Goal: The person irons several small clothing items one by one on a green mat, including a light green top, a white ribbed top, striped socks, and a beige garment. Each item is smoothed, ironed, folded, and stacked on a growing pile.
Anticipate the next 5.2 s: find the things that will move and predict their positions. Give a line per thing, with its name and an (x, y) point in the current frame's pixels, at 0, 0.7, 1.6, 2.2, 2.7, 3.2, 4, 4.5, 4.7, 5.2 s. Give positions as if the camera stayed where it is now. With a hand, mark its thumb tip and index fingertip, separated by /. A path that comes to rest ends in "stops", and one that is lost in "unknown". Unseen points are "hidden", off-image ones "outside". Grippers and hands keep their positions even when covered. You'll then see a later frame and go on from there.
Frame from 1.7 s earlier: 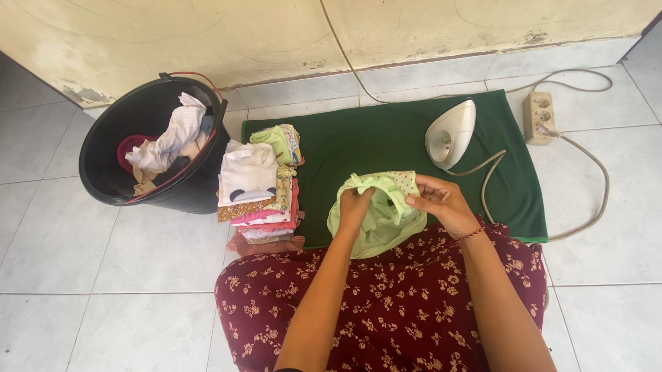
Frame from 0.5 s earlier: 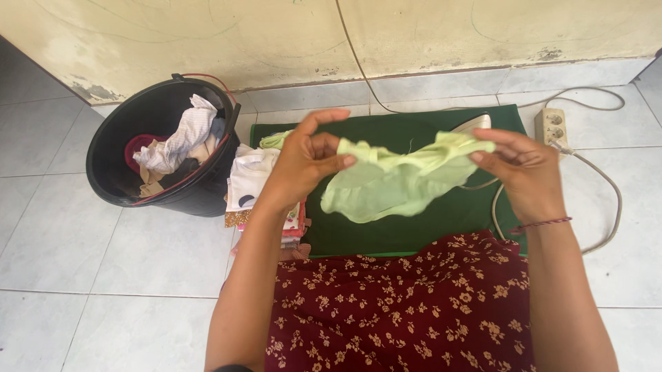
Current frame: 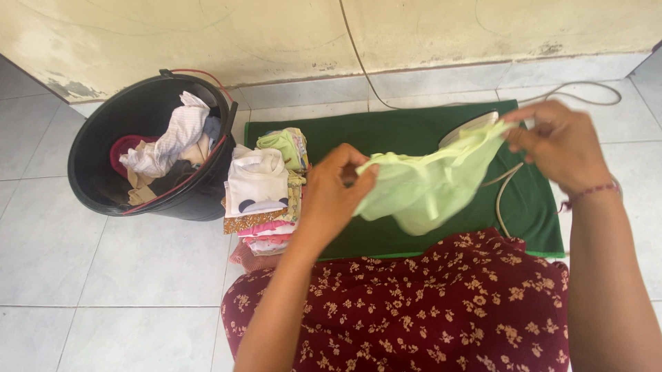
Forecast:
light green baby top: (426, 184) (375, 185) (394, 194) (386, 192) (382, 189) (391, 189) (397, 192) (400, 196) (398, 199) (401, 208)
white electric iron: (465, 128) (465, 128) (465, 128) (400, 181) (413, 169) (424, 213) (481, 130) (482, 144) stops
left hand: (378, 165)/(366, 164) (332, 221)/(323, 220) (355, 230)/(350, 222) (358, 220)/(340, 200) (378, 225)/(362, 205) (378, 227)/(357, 208) (371, 189)/(351, 172) (340, 184)/(339, 179) (341, 184)/(342, 184) (340, 196)/(343, 190)
right hand: (506, 133)/(503, 123) (384, 188)/(384, 177) (468, 191)/(491, 177) (392, 180)/(404, 161) (400, 155)/(420, 148) (420, 227)/(424, 207) (487, 137)/(511, 141) (460, 161)/(476, 171) (406, 158)/(405, 149) (423, 160)/(421, 158)

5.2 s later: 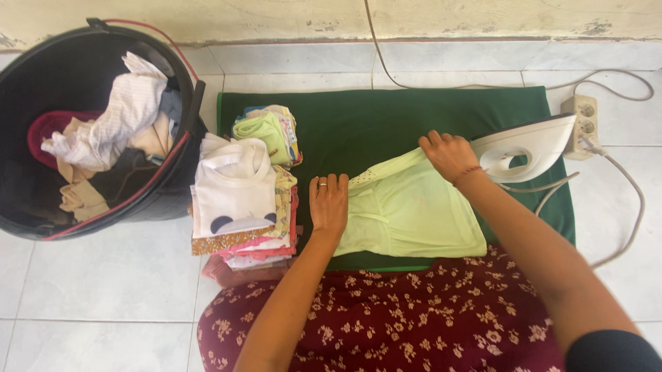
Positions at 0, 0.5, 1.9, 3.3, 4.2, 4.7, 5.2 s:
light green baby top: (408, 209) (403, 204) (397, 187) (403, 190) (429, 174) (407, 188) (394, 193)
white electric iron: (520, 151) (520, 151) (519, 133) (520, 191) (562, 173) (482, 177) (428, 189)
left hand: (336, 192)/(340, 185) (365, 257)/(358, 234) (343, 209)/(335, 183) (397, 196)/(377, 173) (483, 150)/(468, 141) (373, 195)/(362, 189) (401, 207)/(380, 184)
right hand: (436, 150)/(434, 148) (457, 250)/(460, 231) (517, 138)/(540, 132) (488, 168)/(519, 159) (551, 148)/(592, 145) (456, 160)/(482, 139) (403, 176)/(423, 162)

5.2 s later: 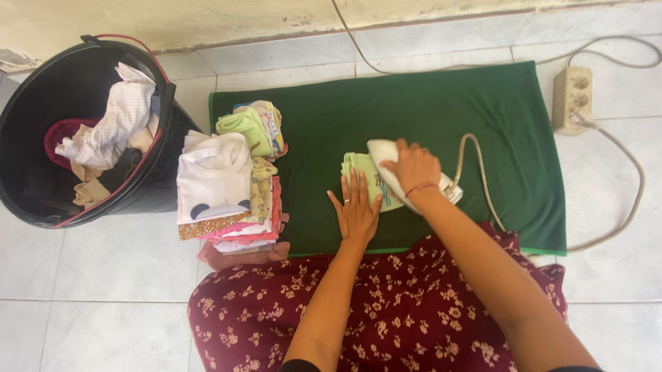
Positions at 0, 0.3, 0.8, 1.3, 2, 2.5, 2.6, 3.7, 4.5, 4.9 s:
light green baby top: (374, 182) (385, 175) (377, 175) (409, 161) (393, 177) (387, 186) (387, 188) (312, 129) (214, 169) (210, 170)
white electric iron: (405, 176) (442, 176) (469, 146) (486, 137) (385, 184) (454, 179) (461, 170) (464, 114) stops
white ribbed top: (111, 122) (111, 122) (111, 122) (111, 122) (111, 122) (111, 122) (111, 122) (111, 122) (111, 122) (106, 106)
left hand: (381, 195)/(361, 173) (384, 186)/(355, 169) (412, 190)/(400, 164) (367, 167)/(381, 157) (363, 191)/(339, 177) (384, 205)/(363, 184) (384, 205)/(363, 184) (293, 137)/(282, 125) (171, 212)/(160, 216) (74, 123)/(63, 118)
right hand: (382, 165)/(401, 150) (419, 157)/(444, 147) (463, 126)/(492, 118) (481, 117)/(512, 112) (359, 184)/(374, 167) (435, 156)/(463, 150) (445, 144)/(476, 141) (466, 137)/(524, 109) (286, 237)/(282, 209) (308, 242)/(315, 212)

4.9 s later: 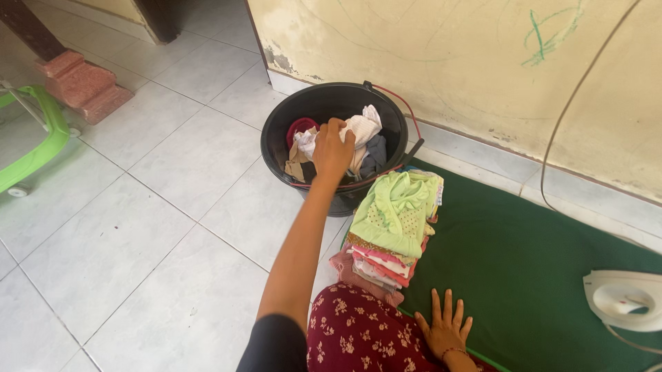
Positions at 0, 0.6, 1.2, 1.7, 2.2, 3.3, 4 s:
white ribbed top: (352, 129) (351, 116) (535, 207) (535, 307) (532, 310) (543, 324) (535, 357)
left hand: (348, 134)/(342, 127) (352, 103)/(347, 103) (538, 206)/(559, 154) (551, 316)/(552, 268) (493, 281)/(500, 259) (559, 332)/(569, 334) (545, 319)/(548, 323)
right hand: (415, 314)/(433, 292) (414, 312)/(433, 289) (529, 278)/(555, 249) (559, 338)/(561, 335) (635, 341)/(625, 338) (597, 347)/(592, 339) (629, 354)/(610, 344)

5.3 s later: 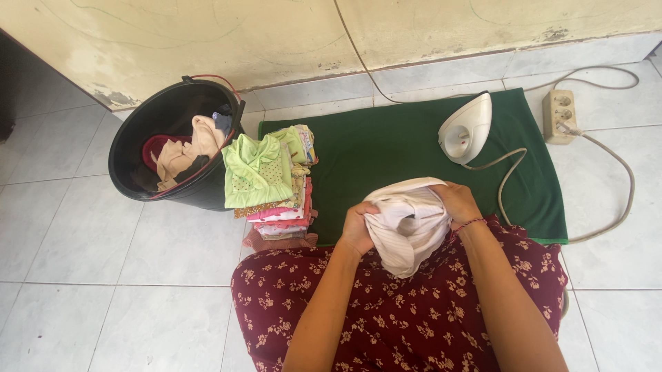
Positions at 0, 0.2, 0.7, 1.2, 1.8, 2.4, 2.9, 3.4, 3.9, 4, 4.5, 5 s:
white ribbed top: (408, 223) (401, 223) (378, 213) (378, 214) (409, 205) (380, 209) (395, 215) (408, 217) (406, 207) (405, 206) (398, 197) (370, 170)
left hand: (374, 207)/(394, 198) (363, 201)/(383, 192) (372, 204)/(395, 191) (387, 213)/(386, 193) (356, 208)/(367, 211) (359, 192)/(379, 184) (375, 203)/(376, 198) (399, 192)/(395, 204) (368, 172)/(352, 179) (363, 172)/(349, 176) (364, 151)/(361, 148) (302, 112)/(303, 105)
right hand: (429, 185)/(424, 188) (424, 188)/(426, 192) (404, 194)/(394, 197) (410, 198)/(408, 198) (471, 167)/(471, 167) (398, 203)/(401, 193) (441, 178)/(425, 179) (420, 184)/(410, 179) (435, 174)/(429, 178) (440, 172)/(433, 178) (426, 172)/(420, 169) (438, 164)/(439, 154)

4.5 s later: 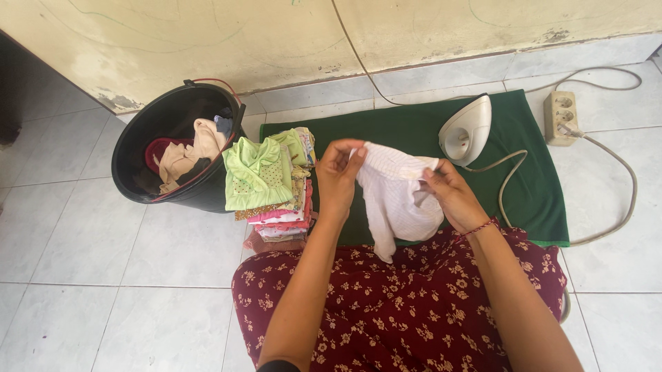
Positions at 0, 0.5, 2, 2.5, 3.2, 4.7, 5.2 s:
white electric iron: (465, 131) (465, 131) (465, 131) (462, 129) (479, 119) stops
white ribbed top: (398, 196) (370, 169) (398, 191) (396, 192) (395, 194) (386, 177) (389, 135)
left hand: (364, 150)/(361, 147) (301, 112)/(302, 106) (350, 223)/(340, 222) (352, 227)/(345, 223) (345, 217)/(343, 218) (309, 122)/(315, 118) (325, 154)/(321, 143)
right hand: (427, 171)/(420, 168) (438, 163)/(439, 153) (453, 207)/(468, 199) (476, 156)/(493, 150) (468, 185)/(485, 183) (476, 117)/(474, 113) (476, 147)/(466, 138)

